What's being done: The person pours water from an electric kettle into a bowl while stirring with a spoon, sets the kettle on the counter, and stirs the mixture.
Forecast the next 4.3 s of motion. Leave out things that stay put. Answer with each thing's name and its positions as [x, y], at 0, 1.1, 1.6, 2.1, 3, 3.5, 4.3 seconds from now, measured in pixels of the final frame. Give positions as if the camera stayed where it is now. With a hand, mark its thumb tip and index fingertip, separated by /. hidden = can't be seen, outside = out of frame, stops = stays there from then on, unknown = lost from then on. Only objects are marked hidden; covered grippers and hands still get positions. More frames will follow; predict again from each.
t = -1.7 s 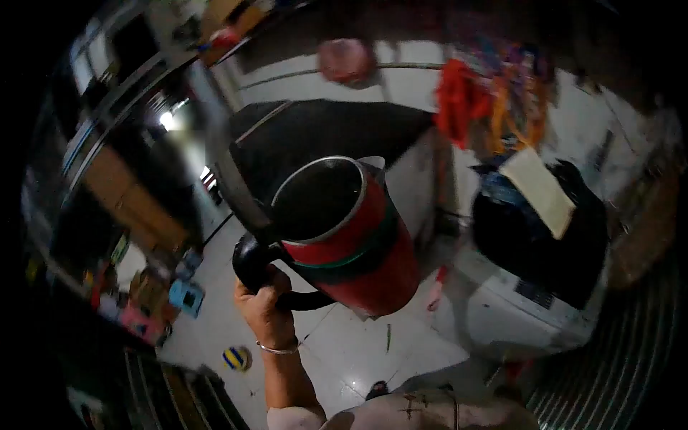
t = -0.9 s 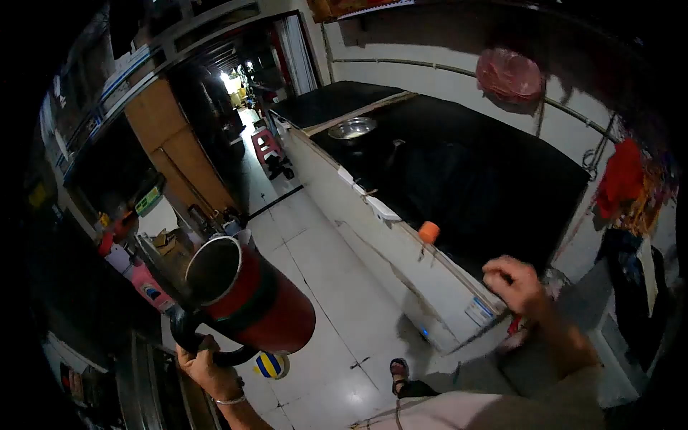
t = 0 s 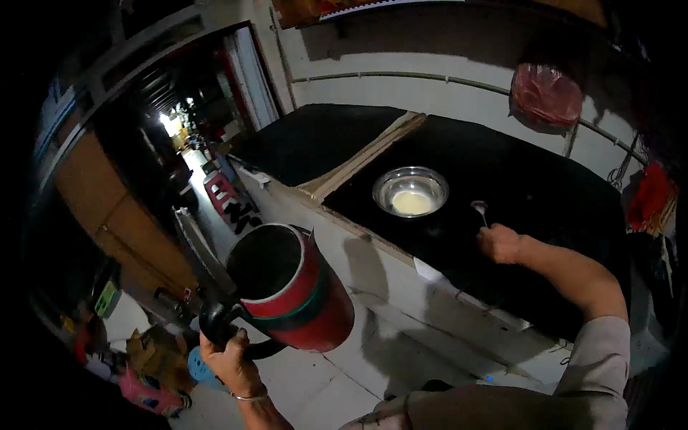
red electric kettle: [288, 292] [290, 142] [309, 131] [324, 131] [335, 130] [338, 133] [343, 133]
metal spoon: [483, 216] [482, 198] [450, 169] [392, 147] [395, 140] [397, 142] [400, 144]
left hand: [238, 334]/[223, 315] [242, 142]/[244, 134] [267, 122]/[270, 113] [286, 119]/[289, 111] [300, 115]/[302, 110] [304, 117]/[308, 107] [312, 110]/[320, 100]
right hand: [491, 253]/[487, 249] [500, 238]/[501, 225] [482, 213]/[481, 208] [436, 192]/[434, 187] [429, 172]/[427, 172] [434, 176]/[430, 177] [434, 180]/[431, 182]

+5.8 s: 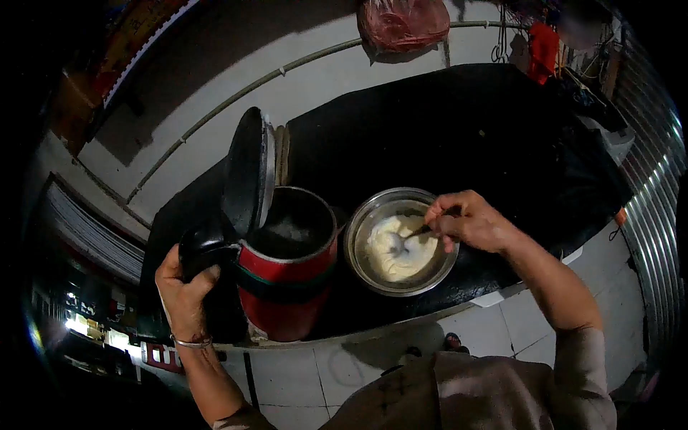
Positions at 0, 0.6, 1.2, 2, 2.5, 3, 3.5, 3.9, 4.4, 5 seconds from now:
metal spoon: [416, 233] [426, 214] [440, 235] [412, 245] [445, 238] [408, 244] [415, 243] [422, 247] [435, 236] [412, 222]
left hand: [211, 272]/[206, 244] [216, 269]/[209, 237] [213, 272]/[207, 241] [210, 270]/[205, 244] [210, 268]/[206, 243] [213, 271]/[206, 240] [214, 269]/[209, 239] [216, 270]/[210, 239] [215, 272]/[211, 241] [224, 263]/[218, 237]
right hand: [441, 223]/[434, 223] [449, 209]/[440, 211] [473, 220]/[466, 222] [440, 237]/[432, 239] [480, 230]/[475, 232] [435, 232]/[428, 234] [446, 231]/[436, 233] [451, 228]/[445, 232] [463, 226]/[454, 227] [438, 218]/[429, 217]

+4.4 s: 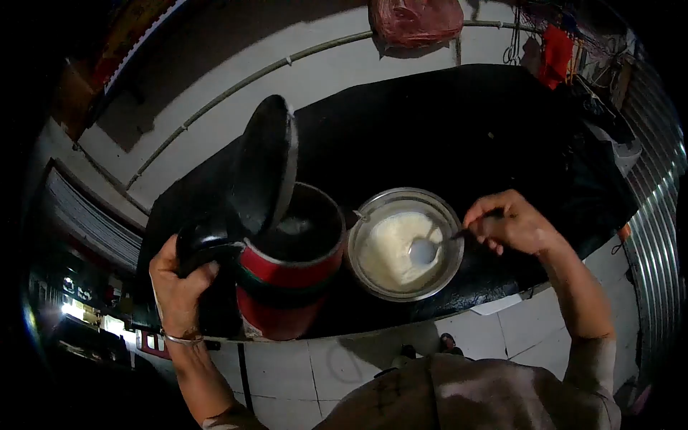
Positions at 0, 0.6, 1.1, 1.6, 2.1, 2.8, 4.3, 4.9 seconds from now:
metal spoon: [445, 241] [421, 224] [442, 239] [444, 217] [418, 236] [429, 230] [437, 236] [436, 241]
right hand: [475, 231]/[466, 232] [448, 222]/[439, 220] [477, 234]/[468, 234] [477, 223]/[465, 214] [447, 239]/[434, 232] [469, 229]/[456, 226] [476, 224]/[467, 225] [472, 230]/[463, 232]

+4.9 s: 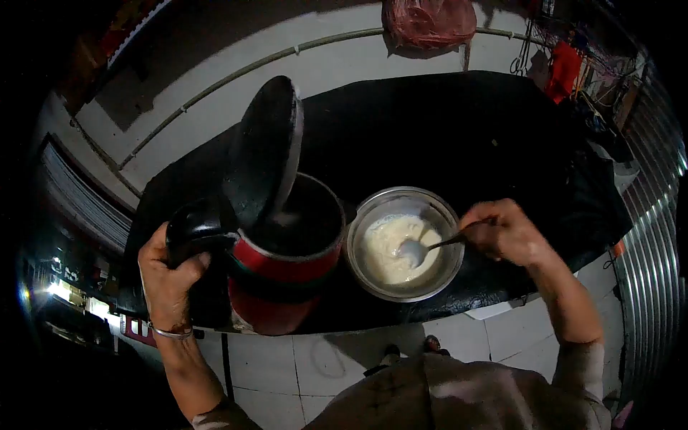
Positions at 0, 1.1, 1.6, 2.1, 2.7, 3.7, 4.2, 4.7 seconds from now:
red electric kettle: [284, 255] [278, 258] [278, 256] [279, 259] [275, 259] [280, 260] [289, 263] [297, 264]
metal spoon: [435, 245] [442, 226] [406, 240] [412, 247] [435, 232] [415, 232] [418, 233] [423, 235]
left hand: [201, 259]/[199, 225] [199, 263]/[194, 228] [197, 262]/[193, 225] [198, 264]/[194, 226] [196, 269]/[191, 229] [199, 267]/[195, 229] [209, 265]/[203, 235] [216, 263]/[212, 236]
right hand: [472, 236]/[464, 238] [476, 214]/[472, 217] [438, 229]/[431, 232] [444, 237]/[437, 240] [472, 221]/[465, 225] [446, 223]/[439, 225] [449, 221]/[444, 226] [454, 226]/[447, 229]

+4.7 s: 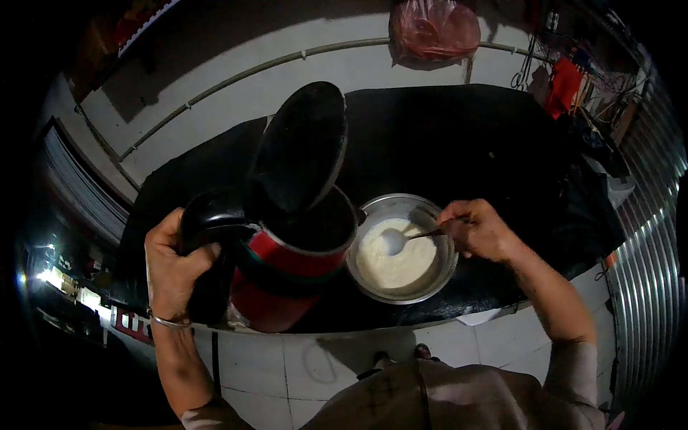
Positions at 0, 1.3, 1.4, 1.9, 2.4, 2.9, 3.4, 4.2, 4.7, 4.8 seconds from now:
metal spoon: [416, 235] [418, 265] [406, 249] [407, 249] [407, 254] [414, 264] [422, 268] [424, 237] [446, 229] [450, 247]
right hand: [447, 228]/[440, 231] [456, 258]/[448, 256] [439, 246]/[430, 245] [443, 245]/[433, 242] [447, 251]/[435, 247] [453, 261]/[443, 257] [465, 260]/[453, 258] [461, 239]/[452, 232] [479, 237]/[471, 229] [488, 250]/[480, 241]

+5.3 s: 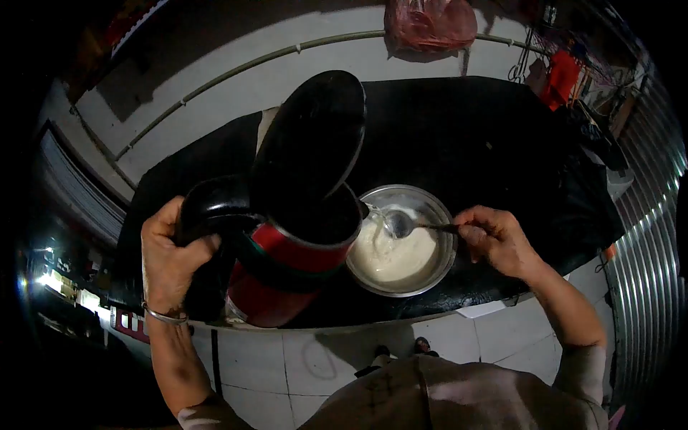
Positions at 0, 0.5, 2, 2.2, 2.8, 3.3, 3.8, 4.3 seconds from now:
metal spoon: [424, 226] [402, 242] [414, 250] [418, 222] [426, 265] [424, 209] [409, 261] [432, 211]
right hand: [463, 234]/[456, 231] [437, 246]/[427, 241] [458, 251]/[451, 249] [457, 237]/[450, 229] [465, 258]/[457, 256] [459, 220]/[453, 212] [451, 254]/[446, 252] [474, 229]/[468, 219]

